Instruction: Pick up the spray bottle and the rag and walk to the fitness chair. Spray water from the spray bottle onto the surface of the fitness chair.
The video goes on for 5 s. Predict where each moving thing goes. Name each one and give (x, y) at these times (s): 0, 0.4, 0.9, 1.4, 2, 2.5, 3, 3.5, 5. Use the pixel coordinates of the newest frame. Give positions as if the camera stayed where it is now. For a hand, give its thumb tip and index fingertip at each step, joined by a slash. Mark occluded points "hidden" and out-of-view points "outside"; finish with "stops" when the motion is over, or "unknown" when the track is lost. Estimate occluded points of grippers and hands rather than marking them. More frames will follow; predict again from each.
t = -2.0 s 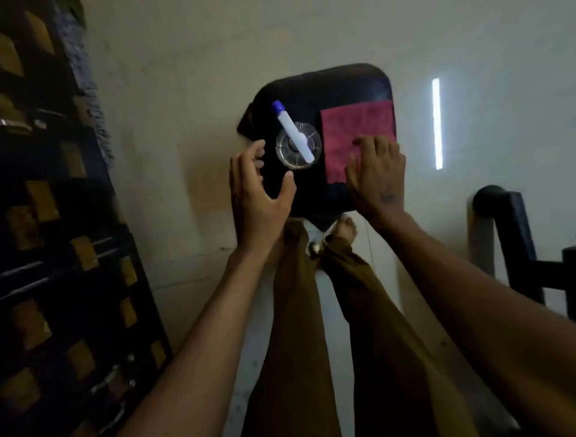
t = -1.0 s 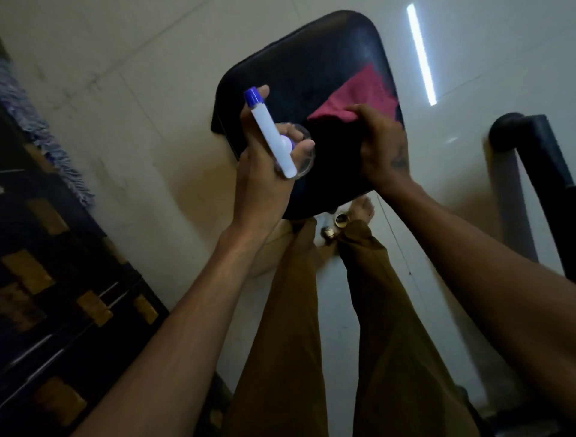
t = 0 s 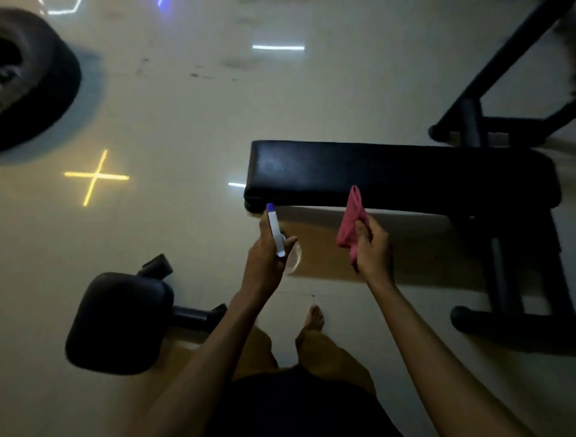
clear spray bottle with white and blue trigger: (282, 241) (367, 192) (387, 156) (383, 148) (372, 164) (357, 160) (313, 152) (318, 166) (397, 180)
pink rag: (352, 223) (428, 177) (443, 142) (407, 168) stops
left hand: (293, 241)/(278, 222) (378, 190)/(361, 168) (395, 153)/(380, 141) (391, 142)/(372, 133) (367, 174)/(360, 159) (300, 170)/(289, 163) (278, 159)/(265, 152) (259, 164)/(251, 163) (336, 166)/(325, 154)
right hand: (361, 221)/(363, 207) (445, 171)/(441, 163) (450, 136)/(453, 129) (394, 176)/(402, 161) (368, 165)/(373, 141) (340, 151)/(338, 153) (298, 145)/(295, 149) (301, 162)/(301, 168) (376, 172)/(378, 179)

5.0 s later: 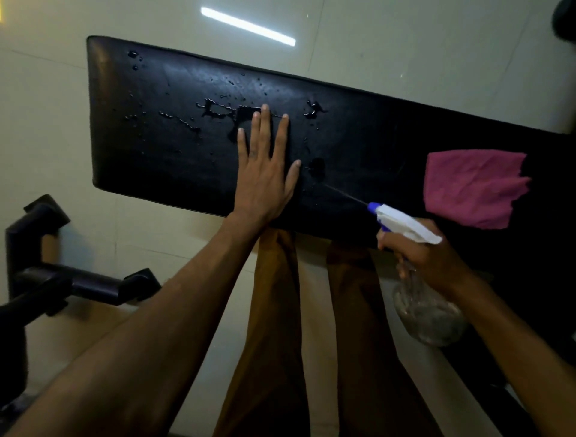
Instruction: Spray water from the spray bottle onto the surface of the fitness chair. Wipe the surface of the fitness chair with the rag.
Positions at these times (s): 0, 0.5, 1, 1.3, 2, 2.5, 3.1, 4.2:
clear spray bottle with white and blue trigger: (419, 279) (452, 265) (461, 295) (550, 258) outside outside stops
pink rag: (474, 187) (474, 187) (474, 187) (474, 187) (474, 187) (474, 187) (452, 183) (378, 166)
left hand: (299, 158)/(280, 116) (330, 174)/(318, 130) (375, 183)/(371, 138) (386, 188)/(384, 144) (405, 186)/(395, 142) (424, 180)/(431, 152) (448, 182)/(452, 147) (305, 123)/(308, 103)
right hand: (377, 237)/(379, 243) (459, 225)/(441, 231) (484, 267)/(471, 262) outside outside (551, 274)/(569, 265) (477, 170)/(485, 140) (367, 152)/(392, 114)

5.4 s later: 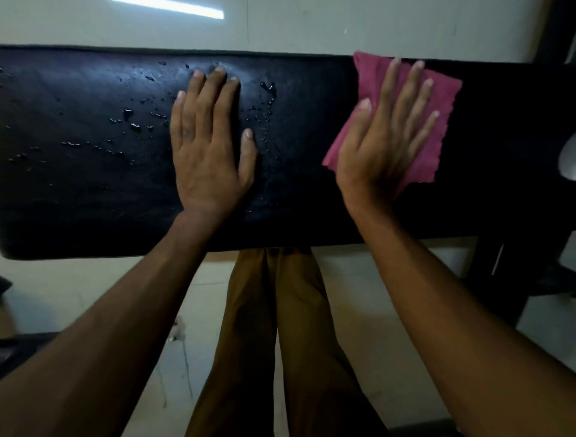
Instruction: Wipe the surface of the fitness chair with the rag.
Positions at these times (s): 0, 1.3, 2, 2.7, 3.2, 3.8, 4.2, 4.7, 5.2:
pink rag: (396, 122) (415, 196) (341, 146) (263, 128) (194, 122) (75, 119) (79, 108) (37, 127) outside
left hand: (242, 126)/(221, 79) (244, 125)/(220, 76) (241, 123)/(223, 77) (282, 156)/(277, 104) (239, 126)/(194, 81) (116, 123)/(63, 78) (115, 118)/(86, 61) (70, 142)/(48, 89) (10, 163)/outside
right hand: (370, 104)/(404, 71) (412, 187)/(440, 172) (311, 148)/(320, 106) (346, 114)/(357, 73) (342, 118)/(356, 71) (322, 115)/(346, 64) (268, 116)/(278, 62) (183, 132)/(179, 78) (182, 130)/(176, 75)

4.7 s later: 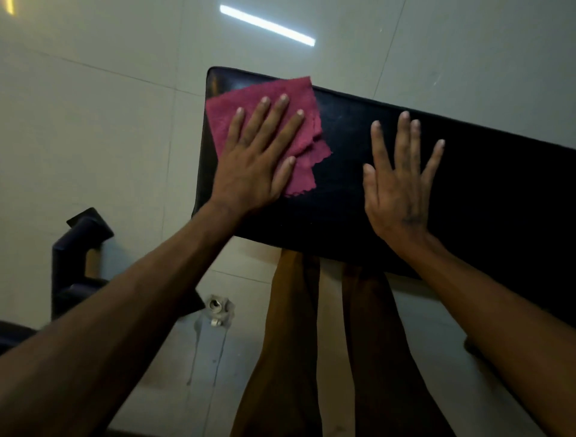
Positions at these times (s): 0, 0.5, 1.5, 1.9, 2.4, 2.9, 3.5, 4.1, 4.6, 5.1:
pink rag: (267, 135) (233, 149) (310, 211) (311, 206) (389, 226) (447, 249) (449, 256) (429, 246) (477, 210) (439, 148)
left hand: (293, 153)/(291, 112) (245, 158)/(215, 130) (333, 233)/(334, 196) (244, 142)/(234, 108) (266, 145)/(257, 102) (275, 148)/(268, 107) (330, 195)/(331, 153) stops
right hand: (370, 164)/(384, 124) (370, 161)/(384, 121) (377, 160)/(386, 120) (273, 240)/(269, 195) (353, 244)/(348, 208) (403, 254)/(415, 222) (431, 244)/(461, 233) (390, 238)/(422, 214) (442, 207)/(467, 173) (400, 128)/(408, 96)

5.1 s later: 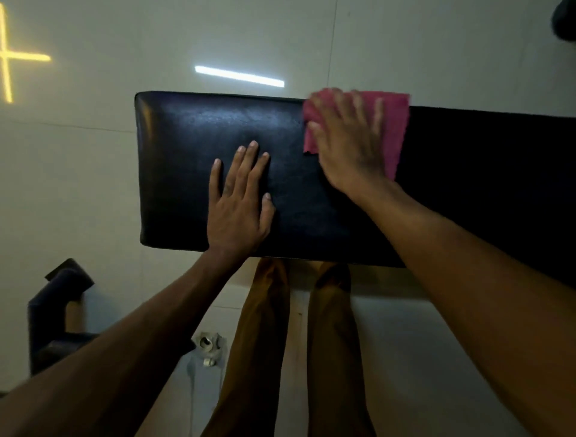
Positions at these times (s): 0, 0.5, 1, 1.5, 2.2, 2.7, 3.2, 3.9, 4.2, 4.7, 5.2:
pink rag: (360, 131) (367, 154) (549, 156) (476, 164) (528, 243) (536, 214) (519, 148) (538, 139) (566, 145) (495, 238) (525, 242)
left hand: (267, 193)/(259, 152) (273, 187)/(263, 152) (392, 193)/(392, 150) (391, 195)/(390, 152) (440, 204)/(442, 161) (469, 182)/(474, 138) stops
right hand: (317, 118)/(320, 90) (337, 180)/(328, 143) (524, 150)/(546, 123) (456, 172)/(462, 137) (518, 230)/(547, 215) (543, 204)/(553, 175) (523, 137)/(540, 104) (565, 111)/(546, 104) (556, 145)/(556, 117) (489, 228)/(508, 203) (531, 236)/(544, 215)

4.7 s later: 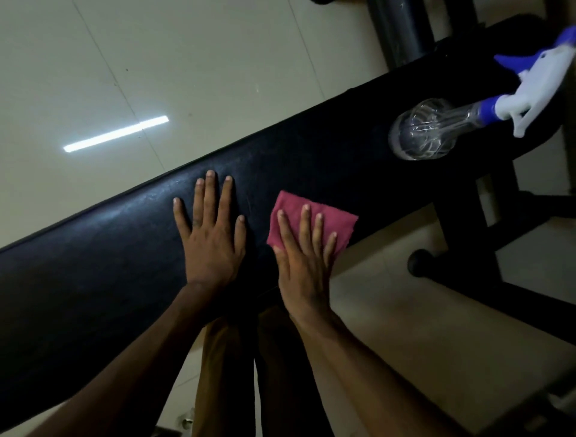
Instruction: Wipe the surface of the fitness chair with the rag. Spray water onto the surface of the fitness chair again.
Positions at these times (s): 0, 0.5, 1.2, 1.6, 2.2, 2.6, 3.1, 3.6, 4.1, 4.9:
clear spray bottle with white and blue trigger: (472, 113) (472, 113) (472, 113) (472, 113) (472, 113) (434, 113) (421, 255) (479, 224) (497, 244) (484, 242)
pink rag: (311, 230) (332, 222) (333, 209) (309, 187) (264, 203) stops
left hand: (240, 215)/(222, 178) (239, 215)/(221, 178) (238, 215)/(222, 178) (231, 216)/(223, 181) (334, 181)/(324, 148) (349, 174)/(333, 135) (353, 171)/(333, 136) (387, 176)/(375, 138) (395, 186)/(389, 147) (374, 188)/(370, 151)
right hand: (278, 243)/(285, 211) (309, 232)/(318, 204) (306, 213)/(321, 186) (280, 187)/(292, 158) (477, 149)/(512, 123) (485, 62)/(484, 52) (437, 206)/(441, 221) (530, 165)/(515, 175) (555, 188)/(537, 197) (541, 189)/(519, 201)

